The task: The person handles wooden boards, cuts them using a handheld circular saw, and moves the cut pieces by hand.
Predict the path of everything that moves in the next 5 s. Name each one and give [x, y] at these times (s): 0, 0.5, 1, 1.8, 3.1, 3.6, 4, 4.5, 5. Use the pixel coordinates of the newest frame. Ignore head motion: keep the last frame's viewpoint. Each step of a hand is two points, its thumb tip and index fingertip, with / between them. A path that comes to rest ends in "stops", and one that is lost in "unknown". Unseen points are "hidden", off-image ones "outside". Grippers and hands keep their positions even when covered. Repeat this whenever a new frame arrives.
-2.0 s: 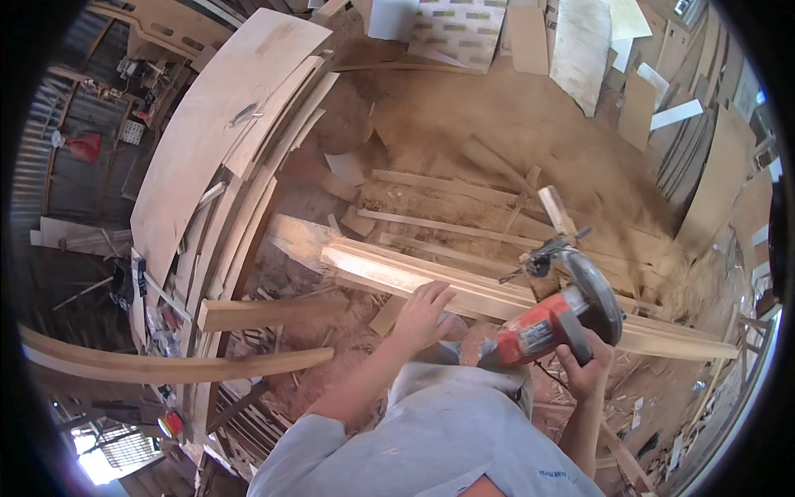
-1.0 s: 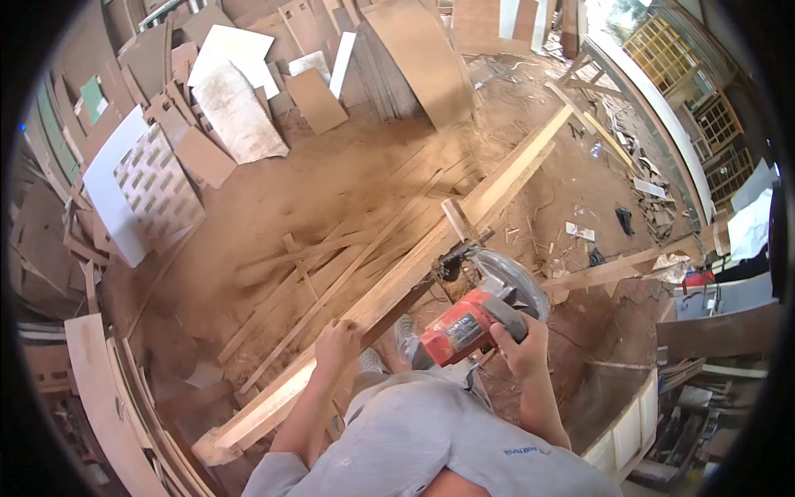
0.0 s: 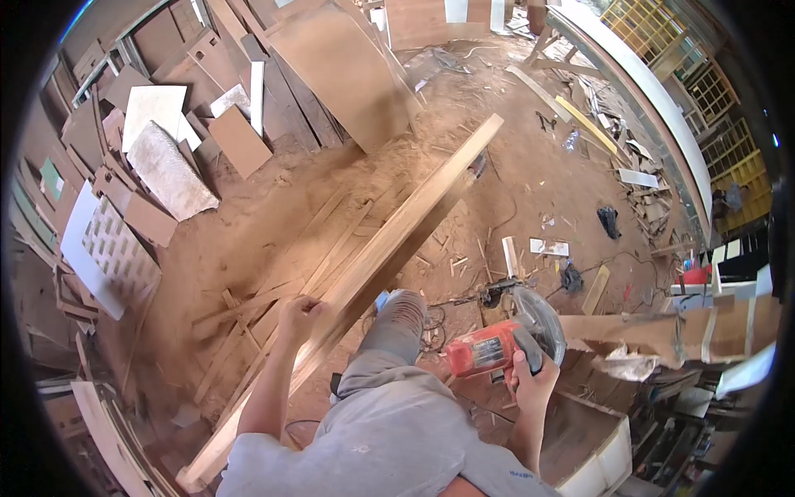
red circular saw: [509, 338] [551, 227] [563, 142] [534, 82] [523, 72] [521, 70] stops
long grooved wooden beam: [366, 273] [395, 220] [403, 207] [460, 118] [603, 46] [604, 46] [601, 40] [582, 35] [527, 49]
left hand: [323, 307]/[321, 306] [401, 213]/[397, 214] [434, 174]/[430, 177] [495, 109]/[493, 111] [641, 74]/[584, 35] [641, 68]/[572, 29] [645, 67]/[579, 31] [628, 57]/[560, 26] [551, 56]/[513, 63]
right hand: [518, 351]/[517, 358] [563, 222]/[564, 236] [580, 130]/[577, 144] [541, 72]/[542, 78] [532, 59]/[531, 64] [533, 53]/[528, 56] [530, 56]/[525, 59] stops

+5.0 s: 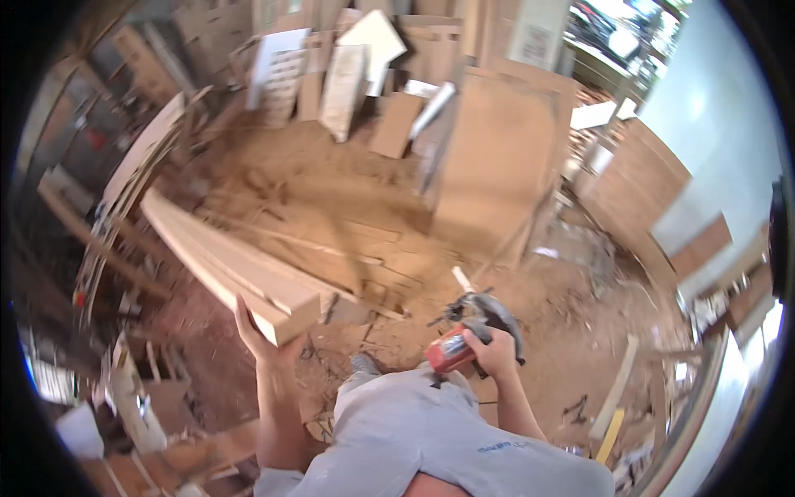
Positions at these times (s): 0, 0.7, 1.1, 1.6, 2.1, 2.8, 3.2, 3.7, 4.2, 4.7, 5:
red circular saw: [472, 333] [465, 345] [429, 317] [432, 309] stops
long grooved wooden beam: [230, 267] [275, 272] [295, 273] [297, 278] [268, 279] [190, 245] [190, 237] [205, 237] [201, 236] [197, 246] [184, 262]
left hand: [238, 300]/[267, 276] [335, 318]/[343, 319] [340, 313]/[333, 315] [339, 308]/[325, 317] [338, 312]/[328, 312] [232, 311]/[234, 313] [196, 283]/[201, 286] [183, 220]/[181, 223] [176, 209]/[177, 213] [168, 217]/[175, 220] [147, 233]/[156, 232]
right hand: [468, 334]/[474, 332] [452, 337]/[462, 340] [418, 313]/[428, 310] [426, 315]/[427, 310] [392, 303]/[393, 304] [258, 295]/[263, 272] [258, 292]/[264, 273] [260, 291]/[268, 273] [241, 260]/[251, 267] [230, 274]/[243, 277] [228, 303]/[238, 300]

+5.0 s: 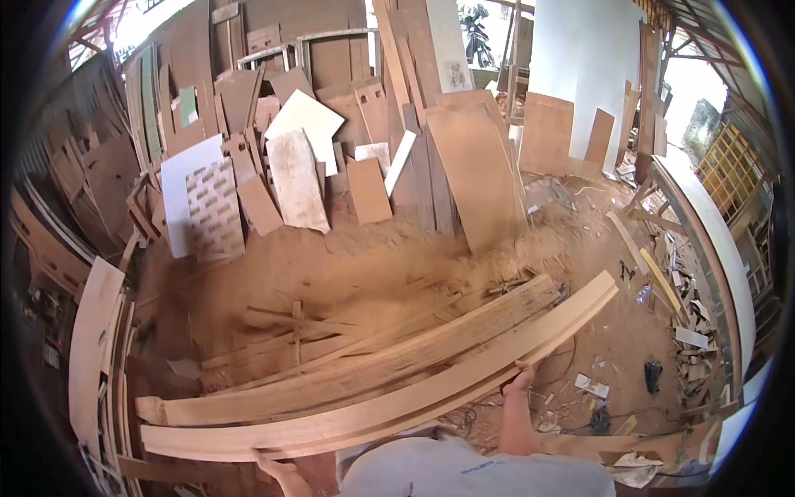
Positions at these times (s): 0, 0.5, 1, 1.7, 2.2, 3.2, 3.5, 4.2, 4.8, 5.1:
long grooved wooden beam: [397, 413] [417, 399] [340, 414] [167, 436] hidden hidden hidden hidden hidden hidden
short wooden board: [174, 472] [174, 472] [174, 472] [174, 472] [174, 472] [174, 472] [174, 472] [174, 472] [149, 473] [170, 477]
left hand: [248, 452]/[256, 441] [294, 483]/[303, 465] outside/[282, 479] outside unknown
right hand: [518, 362]/[514, 353] [525, 311]/[528, 301] [442, 274]/[417, 260] [122, 465]/[104, 449] unknown

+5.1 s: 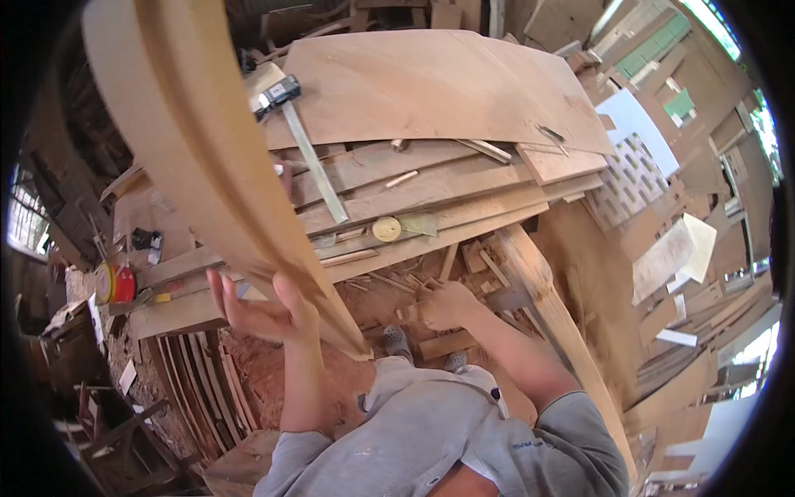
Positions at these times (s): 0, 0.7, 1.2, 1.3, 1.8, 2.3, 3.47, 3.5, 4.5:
long grooved wooden beam: [230, 205] [261, 249] stops
short wooden board: [429, 311] [496, 369] [567, 363] [551, 362] [558, 412] [552, 395] [577, 389] [579, 389] [615, 446]
left hand: [278, 273]/[224, 281] [501, 388]/[510, 357] [614, 458]/[618, 428] [620, 457]/[627, 428] [593, 402]/[591, 396] [603, 381]/[590, 381] [639, 420]/[641, 411] [639, 427]/[640, 419] [636, 491]/[637, 486]
right hand: [429, 315]/[425, 297] [561, 416]/[570, 382] [570, 482]/[580, 477] [560, 489]/[563, 490] outside [624, 454]/[623, 457] [633, 438]/[629, 438] [632, 439]/[629, 439] outside

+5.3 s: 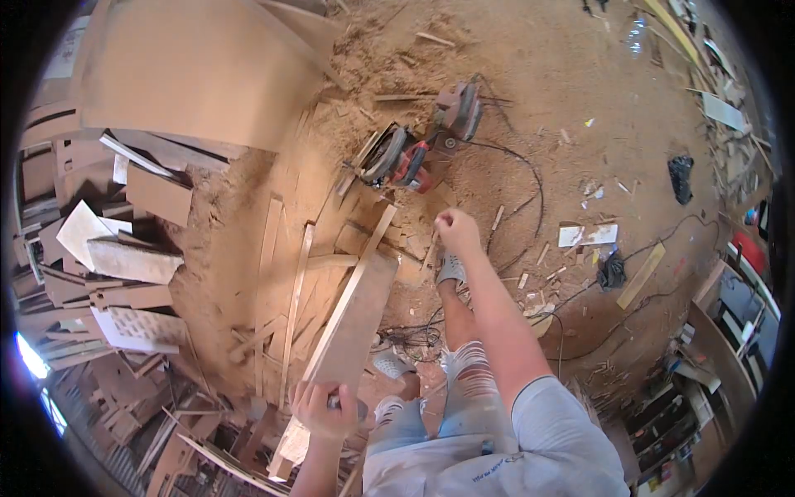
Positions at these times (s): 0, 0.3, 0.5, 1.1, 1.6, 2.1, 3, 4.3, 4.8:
red circular saw: [396, 159] [396, 159] [390, 159] [462, 308] outside outside [293, 473] stops
short wooden board: [296, 441] [281, 396] [267, 400] [278, 467] stops
left hand: [342, 387]/[337, 389] [339, 387]/[334, 389] [336, 388]/[330, 388] [325, 412]/[317, 412] outside/[323, 495] outside [282, 481]/[292, 477] stops
right hand: [438, 219]/[442, 216] [406, 181]/[403, 173] [398, 179]/[398, 174] [434, 345]/[442, 337] outside outside outside stops

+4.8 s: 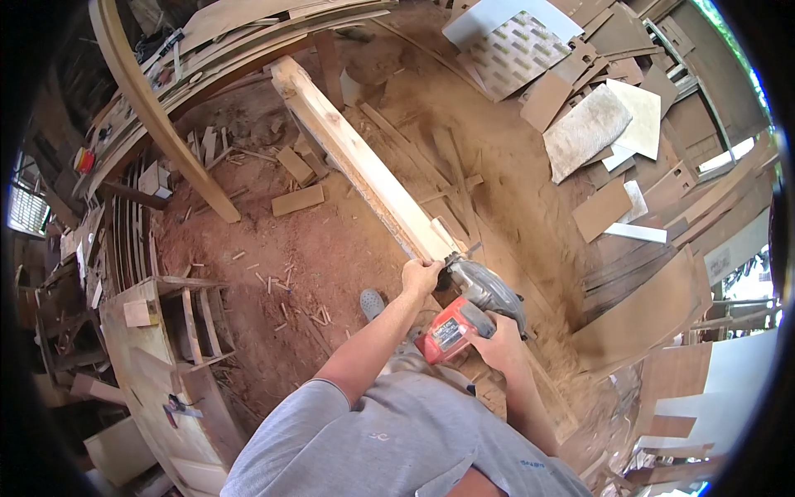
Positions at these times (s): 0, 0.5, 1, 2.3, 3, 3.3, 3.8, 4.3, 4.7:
red circular saw: [470, 308] [463, 300] [457, 291] [441, 269] [430, 256] [424, 251] [420, 240] [414, 233] [412, 227]
left hand: [442, 262]/[434, 270] [437, 253]/[428, 262] [429, 243]/[422, 256] [411, 227]/[406, 238] [399, 213]/[399, 224] [391, 209]/[392, 219] [389, 199]/[391, 209] [381, 191]/[385, 201] [381, 186]/[384, 196]
right hand: [464, 329]/[475, 322] [459, 319]/[470, 311] [452, 310]/[463, 303] [433, 283]/[446, 276] [421, 267]/[434, 261] [417, 259]/[428, 256] [406, 248]/[419, 248] [401, 236]/[415, 242] [394, 231]/[410, 237]

